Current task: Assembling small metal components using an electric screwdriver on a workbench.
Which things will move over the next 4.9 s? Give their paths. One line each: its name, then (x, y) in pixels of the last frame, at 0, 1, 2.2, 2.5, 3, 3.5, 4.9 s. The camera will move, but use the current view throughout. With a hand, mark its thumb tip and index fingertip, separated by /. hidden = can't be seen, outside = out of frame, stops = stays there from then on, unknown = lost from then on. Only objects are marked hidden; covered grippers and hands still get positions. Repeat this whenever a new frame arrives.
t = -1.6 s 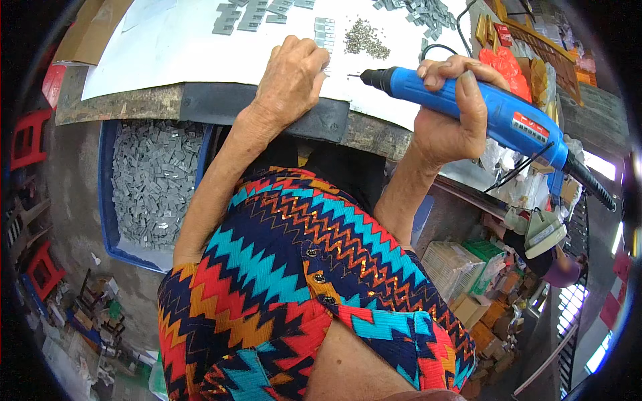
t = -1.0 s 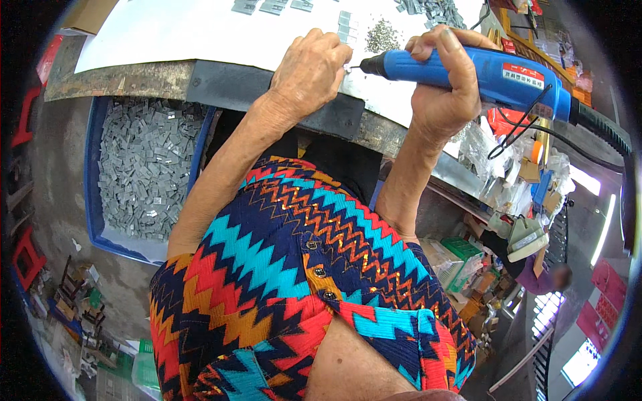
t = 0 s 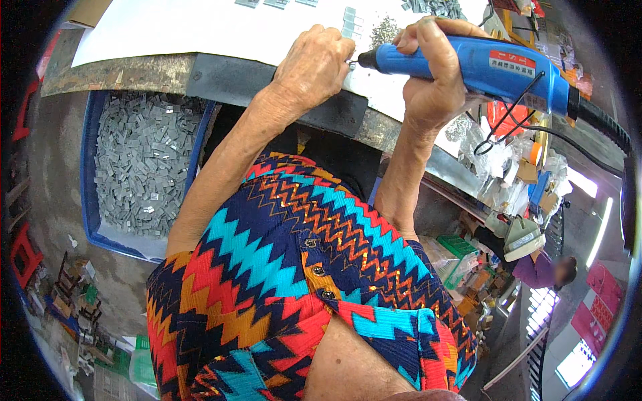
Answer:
blue electric screwdriver: (480, 66) (472, 62) (489, 145) (492, 140) (488, 129) (494, 144) (494, 147)
small grey metal plate: (350, 65) (349, 67) (350, 68) (345, 66) (231, 86) hidden hidden
left hand: (344, 64)/(341, 56) (344, 66)/(342, 56) (344, 69)/(345, 58) (345, 69)/(346, 60) (235, 88)/(233, 82) (273, 101)/(274, 83) (356, 84)/(353, 75)
right hand: (431, 31)/(444, 24) (411, 37)/(424, 20) (483, 135)/(505, 106) (465, 105)/(493, 97) (469, 102)/(482, 85) (502, 137)/(516, 114) (501, 148)/(514, 119)

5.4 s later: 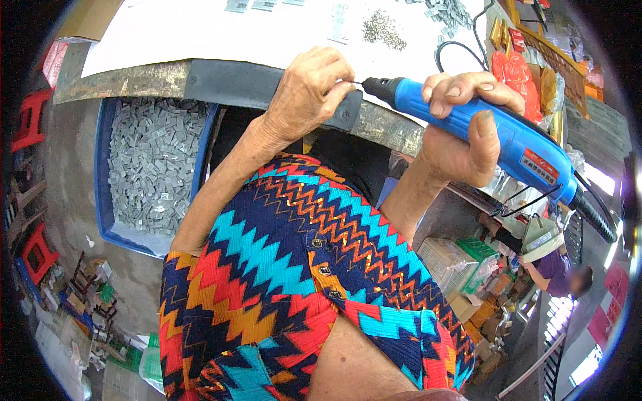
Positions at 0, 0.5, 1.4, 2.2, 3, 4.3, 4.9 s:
blue electric screwdriver: (492, 130) (499, 133) (499, 130) (482, 54) (460, 32) (446, 27) (464, 95)
small grey metal plate: (338, 41) (338, 41) (341, 42) (343, 60) stops
left hand: (348, 85)/(347, 78) (348, 83)/(348, 68) (333, 46)/(341, 36) (338, 56)/(337, 49) (337, 56)/(338, 47) (339, 57)/(337, 50) (343, 61)/(341, 50)
right hand: (479, 123)/(500, 89) (495, 126)/(510, 92) (498, 124)/(506, 92) (449, 23)/(443, 7) (406, 2)/outside (383, 9)/(389, 0) (401, 64)/(427, 35)

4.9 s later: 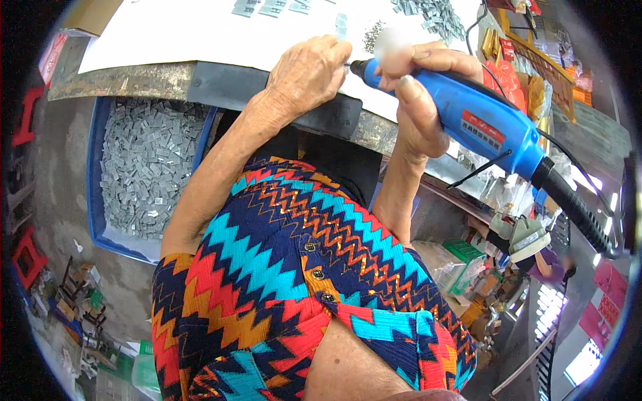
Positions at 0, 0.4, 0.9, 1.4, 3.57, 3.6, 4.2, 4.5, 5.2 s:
blue electric screwdriver: (461, 110) (453, 145) (457, 175) (485, 185) (488, 133) stops
small grey metal plate: (346, 67) (338, 66) (347, 72) (332, 70) hidden hidden hidden hidden hidden
left hand: (342, 71)/(341, 60) (334, 66)/(335, 60) (346, 72)/(351, 64) (338, 79)/(339, 68) (356, 79)/(349, 72) (357, 79)/(350, 72) (355, 83)/(349, 76) (353, 85)/(350, 79) (335, 41)/(344, 34)
right hand: (405, 80)/(431, 54) (389, 114)/(425, 82) (400, 145)/(441, 112) (460, 165)/(490, 132) (500, 126)/(509, 103) (499, 125)/(508, 102) (496, 118)/(504, 98) (489, 112)/(498, 93) (492, 119)/(500, 100)

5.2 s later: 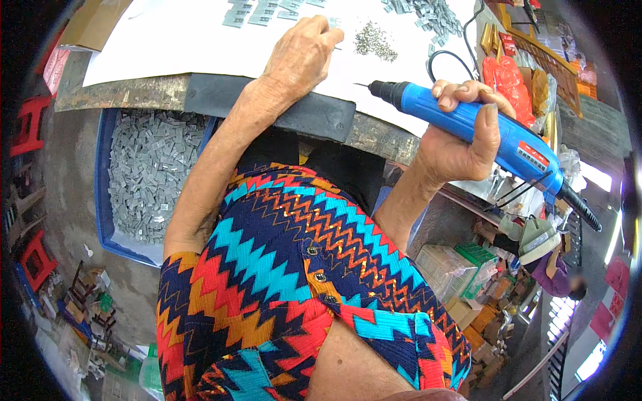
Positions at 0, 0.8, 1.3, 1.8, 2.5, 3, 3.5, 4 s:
blue electric screwdriver: (485, 126) (485, 114) (467, 65) (450, 49) (452, 60) (452, 80) (471, 99) (473, 104)
small grey metal plate: (336, 47) (334, 57) (339, 70) (338, 69) (339, 70) (338, 71) (336, 72) hidden
left hand: (329, 45)/(337, 37) (325, 53)/(329, 46) (330, 67)/(331, 60) (332, 66)/(331, 59) (332, 67)/(337, 58) (329, 68)/(334, 61) (328, 70)/(334, 61) (342, 76)/(338, 66)
right hand: (488, 113)/(496, 92) (476, 89)/(485, 74) (433, 31)/(431, 21) (407, 21)/(407, 9) (408, 27)/(416, 17) (418, 47)/(425, 30) (460, 72)/(472, 57) (462, 74)/(476, 59)

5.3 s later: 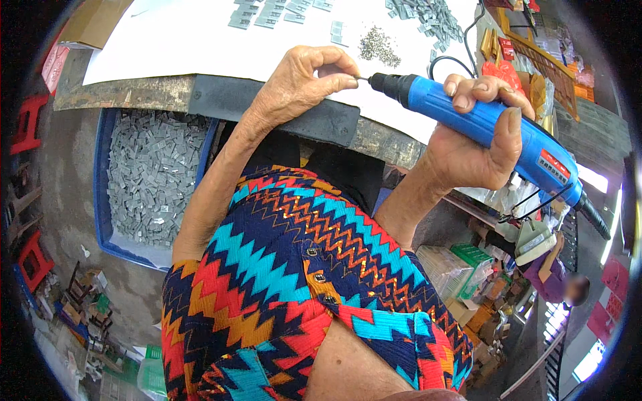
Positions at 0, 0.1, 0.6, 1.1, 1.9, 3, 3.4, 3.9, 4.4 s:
blue electric screwdriver: (498, 128) (498, 128) (497, 126) (494, 126) (472, 71) (455, 64) (451, 60) (448, 69) (449, 69)
left hand: (354, 85)/(354, 78) (354, 86)/(355, 77) (354, 83)/(351, 74) (352, 84)/(351, 76) (335, 73)/(336, 64) (340, 72)/(336, 66) (337, 73)/(333, 66) (338, 75)/(336, 66) (342, 74)/(339, 63)
right hand: (512, 119)/(520, 92) (512, 118)/(520, 91) (513, 118)/(515, 87) (506, 108)/(516, 87) (436, 38)/(438, 28) (406, 30)/(418, 24) (398, 30)/(405, 23) (396, 42)/(386, 31) (392, 45)/(397, 36)

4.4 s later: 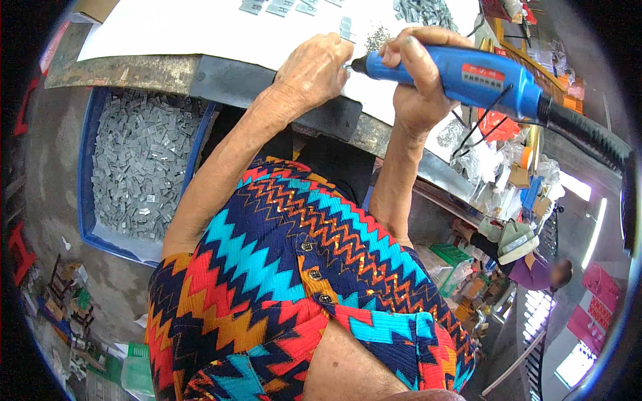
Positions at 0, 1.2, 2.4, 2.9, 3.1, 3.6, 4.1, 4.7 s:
blue electric screwdriver: (459, 74) (487, 138) (486, 118) (493, 135) stops
small grey metal plate: (347, 68) (331, 57) hidden hidden hidden hidden hidden hidden
left hand: (344, 68)/(343, 57) (331, 59)/(329, 52) (222, 94)/(228, 84) (366, 84)/(368, 68) (366, 86)/(364, 71) (365, 84)/(361, 76) (364, 85)/(360, 79) (362, 89)/(361, 85)
right hand: (409, 45)/(413, 37) (476, 116)/(488, 104) (484, 100)/(488, 86) (509, 133)/(506, 108) (507, 131)/(505, 107) (507, 130)/(513, 111) (509, 130)/(512, 109) (507, 132)/(506, 107)

